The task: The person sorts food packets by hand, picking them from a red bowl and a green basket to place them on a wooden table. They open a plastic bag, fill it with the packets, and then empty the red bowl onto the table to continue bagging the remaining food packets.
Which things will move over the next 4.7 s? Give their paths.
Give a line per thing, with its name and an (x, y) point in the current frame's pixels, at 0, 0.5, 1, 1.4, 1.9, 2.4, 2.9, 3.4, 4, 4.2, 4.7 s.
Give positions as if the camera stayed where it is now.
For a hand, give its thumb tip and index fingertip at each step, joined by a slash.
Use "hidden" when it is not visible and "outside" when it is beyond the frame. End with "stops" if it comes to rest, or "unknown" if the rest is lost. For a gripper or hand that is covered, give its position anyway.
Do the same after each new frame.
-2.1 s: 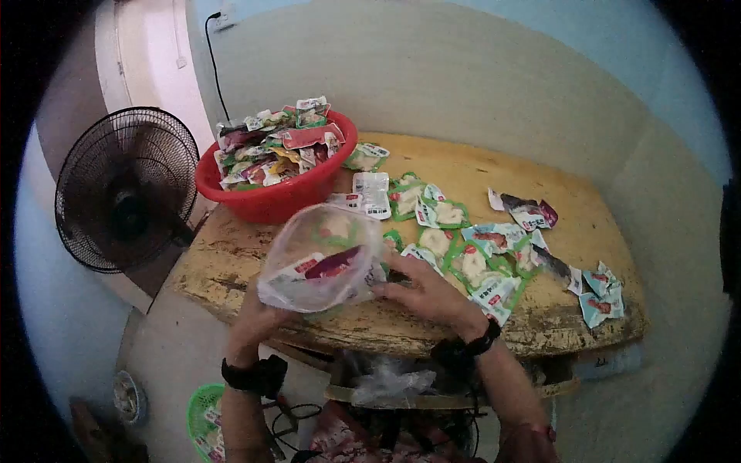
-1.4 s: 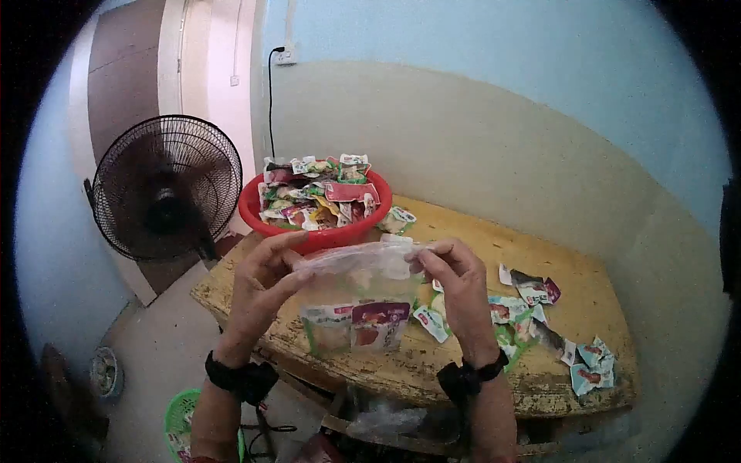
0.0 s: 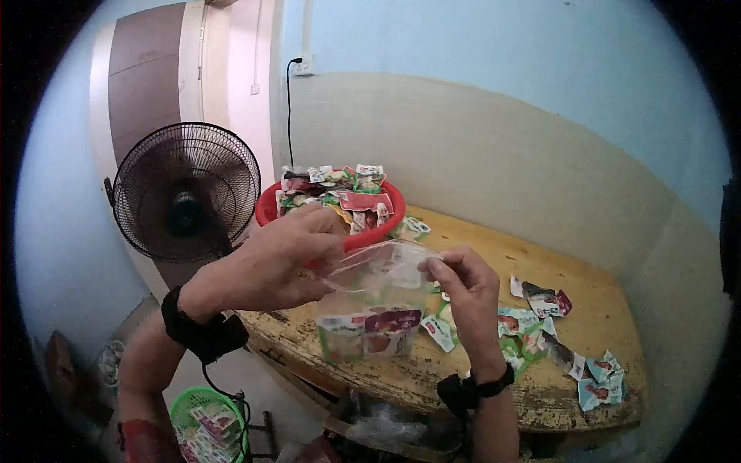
clear zip bag with purple and green packets: (370, 303) (367, 299) (367, 318) (378, 324) (379, 314) (379, 299) (378, 301) (378, 302) (388, 309) (385, 306) (382, 301)
left hand: (331, 295)/(320, 269) (312, 276)/(302, 262) (334, 283)/(323, 272) (323, 321)/(331, 308) (324, 296)/(304, 277) (330, 273)/(336, 247) (326, 263)/(320, 265) (340, 257)/(338, 239) (387, 264)/(391, 254) (336, 258)/(333, 249) (324, 254)/(329, 259)
right hand: (433, 263)/(431, 265) (436, 262)/(436, 261) (431, 266)/(431, 266) (437, 264)/(436, 263) (439, 264)/(442, 262) (452, 254)/(450, 254) (442, 264)/(439, 260) (440, 259)/(433, 258) (444, 261)/(439, 259) (445, 258)/(437, 259) (449, 255)/(443, 256)

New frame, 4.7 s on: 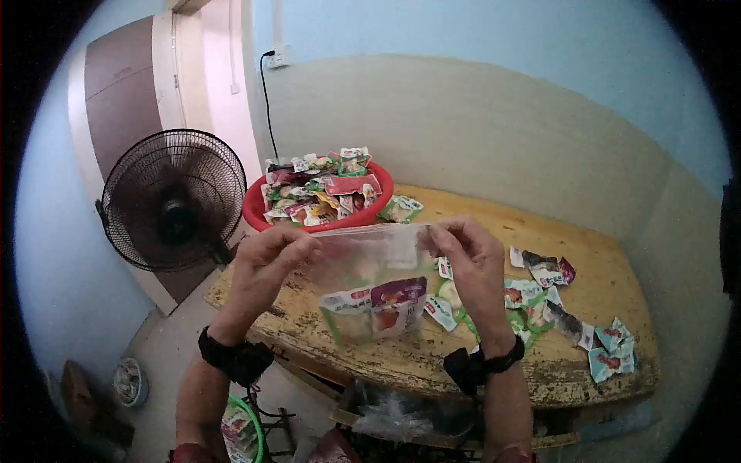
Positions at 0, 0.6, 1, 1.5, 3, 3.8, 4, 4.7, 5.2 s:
clear zip bag with purple and green packets: (370, 286) (368, 285) (374, 295) (373, 313) (184, 394) (197, 411) (205, 412) (219, 415) (219, 415)
left hand: (305, 243)/(312, 248) (307, 239)/(314, 247) (322, 251)/(326, 259) (338, 275)/(343, 264) (172, 398)/(179, 402) (183, 411)/(184, 411) (192, 414)/(193, 415) (192, 405)/(182, 393) (289, 400)/(286, 376)
right hand: (436, 231)/(431, 232) (434, 231)/(426, 233) (428, 251)/(422, 244) (423, 299)/(408, 302) (404, 298)/(394, 293) (399, 293)/(393, 288) (391, 294)/(389, 289) (394, 300)/(390, 290) (397, 303)/(389, 290)

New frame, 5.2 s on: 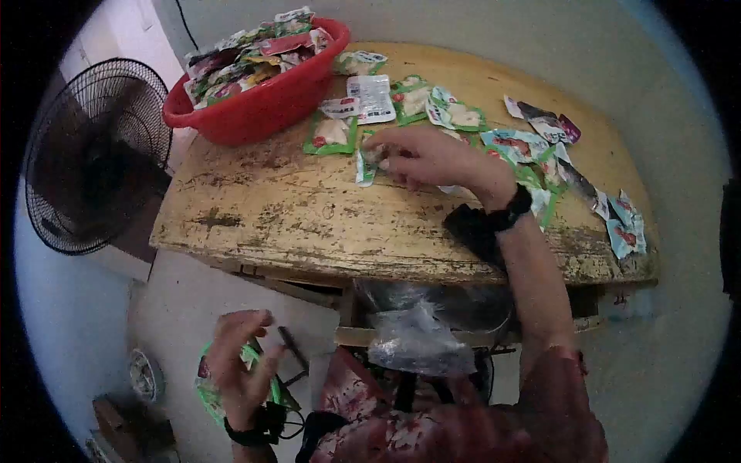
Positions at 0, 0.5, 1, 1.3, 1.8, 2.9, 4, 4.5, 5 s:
clear plastic zip bag: (419, 340) (305, 312) (277, 215) (253, 188) (291, 190) (222, 260) (276, 307) (243, 303) (114, 207)
green and white food packet: (369, 160) (369, 160) (369, 160) (369, 160) (369, 160) (369, 160) (369, 160) (363, 153) (426, 155)
left hand: (277, 344)/(261, 312) (282, 306)/(286, 294) (221, 222)/(244, 198) (203, 219)/(208, 188) (231, 232)/(230, 201) (241, 320)/(250, 273) (213, 309)/(208, 302) (203, 302)/(186, 284) (120, 234)/(81, 179)
right hand: (386, 165)/(369, 149) (387, 164)/(373, 149) (363, 195)/(334, 137) (365, 136)/(376, 184) (362, 117)/(360, 164) (296, 288)/(271, 223) (336, 178)/(327, 156) (377, 164)/(363, 143) (415, 119)/(427, 108)

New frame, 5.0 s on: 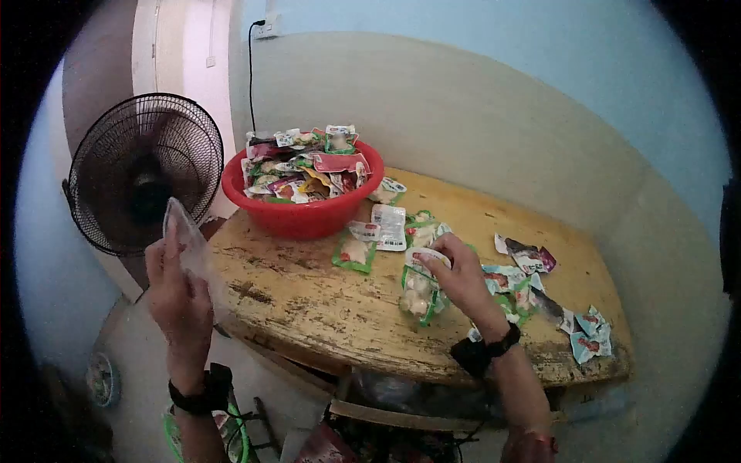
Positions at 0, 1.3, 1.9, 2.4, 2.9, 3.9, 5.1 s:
clear plastic zip bag: (195, 255) (389, 288) (398, 301) (389, 312) (377, 328) (382, 340) (380, 325)
green and white food packet: (424, 285) (441, 310) (412, 296) (381, 320) (364, 335) (347, 342) (347, 324)
left hand: (188, 274)/(176, 219) (390, 331)/(402, 258) (415, 352)/(458, 287) (427, 375)/(459, 314) (425, 383)/(420, 341) (333, 302)/(324, 280) (326, 261)/(319, 246)
right hand: (421, 259)/(431, 251) (477, 309)/(468, 297) (435, 329)/(422, 309) (412, 347)/(408, 315) (407, 356)/(394, 326) (386, 350)/(360, 327) (452, 352)/(439, 333)

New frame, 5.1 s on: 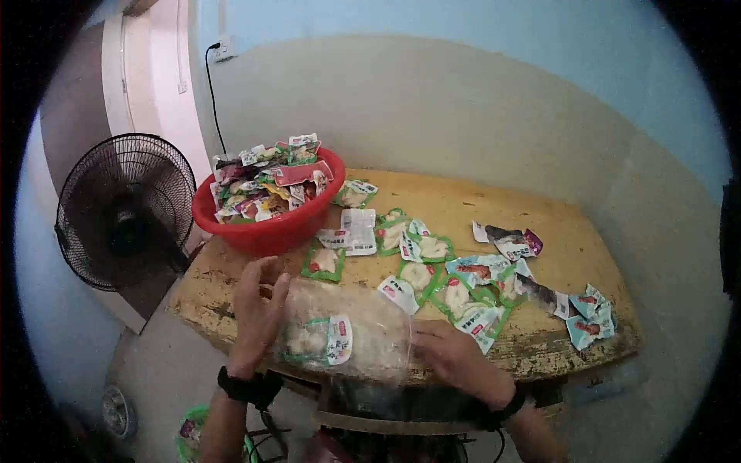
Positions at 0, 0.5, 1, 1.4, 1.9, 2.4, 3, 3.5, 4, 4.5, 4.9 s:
clear plastic zip bag: (347, 333) (364, 328) (364, 328) (364, 328) (364, 328) (364, 328) (364, 328) (350, 313) (350, 323) (367, 333) (380, 336)
green and white food packet: (317, 340) (317, 340) (317, 340) (317, 340) (317, 340) (317, 340) (317, 340) (317, 340) (317, 340) (333, 342) (352, 353)
green and white food packet: (391, 231) (391, 231) (391, 231) (389, 238) (384, 192) (404, 360) (435, 375) (457, 332) (445, 345) (401, 337) (379, 322)
left hand: (284, 276)/(277, 262) (380, 218)/(377, 220) (395, 225)/(387, 207) (390, 233)/(386, 223) (366, 185)/(354, 172) (377, 365)/(363, 326) (395, 407)/(411, 399) (415, 361)/(401, 345) (397, 363)/(399, 350) (418, 384)/(427, 360) (439, 382)/(446, 363)
right hand: (428, 355)/(408, 338) (437, 382)/(429, 356) (430, 388)/(427, 366) (426, 386)/(424, 363) (447, 385)/(444, 358) (436, 368)/(429, 352) (449, 376)/(451, 338) (479, 338)/(482, 319) (468, 350)/(468, 329) (428, 361)/(429, 328) (401, 339)/(410, 294)

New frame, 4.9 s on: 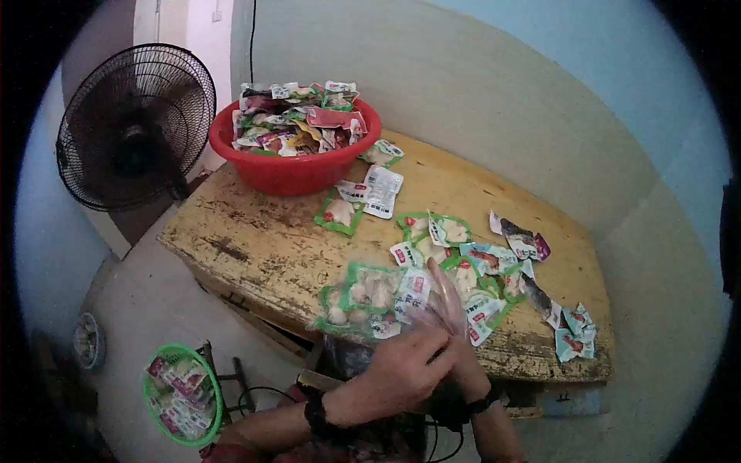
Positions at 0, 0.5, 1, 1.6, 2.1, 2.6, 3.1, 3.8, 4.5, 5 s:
clear plastic zip bag: (391, 303) (397, 300) (395, 292) (400, 298) (390, 300) (390, 300) (390, 300) (383, 291) (377, 304) (392, 318)
green and white food packet: (353, 315) (369, 313) (381, 312) (399, 320) (386, 318) (386, 318) (386, 318) (386, 318) hidden hidden
green and white food packet: (388, 288) (393, 276) (383, 271) (380, 269) (374, 270) (374, 270) (374, 270) (374, 270) (376, 277) hidden
green and white chicken feet packet: (472, 289) (472, 289) (472, 289) (472, 289) (472, 289) (472, 289) (483, 288) (456, 333) (361, 307) (376, 299)
left hand: (446, 362)/(458, 344) (339, 328)/(339, 300) (343, 315)/(347, 294) (387, 336)/(392, 291) (395, 344)/(395, 286) (391, 346)/(392, 294) (394, 347)/(395, 294) (421, 341)/(422, 330) (426, 363)/(430, 347) (380, 329)/(377, 286)
right hand: (409, 310)/(428, 267) (415, 291)/(433, 260) (407, 293)/(427, 250) (435, 307)/(434, 286) (423, 352)/(403, 331) (485, 311)/(505, 290) (490, 303)/(507, 294) (480, 336)/(481, 327) (396, 315)/(392, 304) (412, 316)/(402, 294)

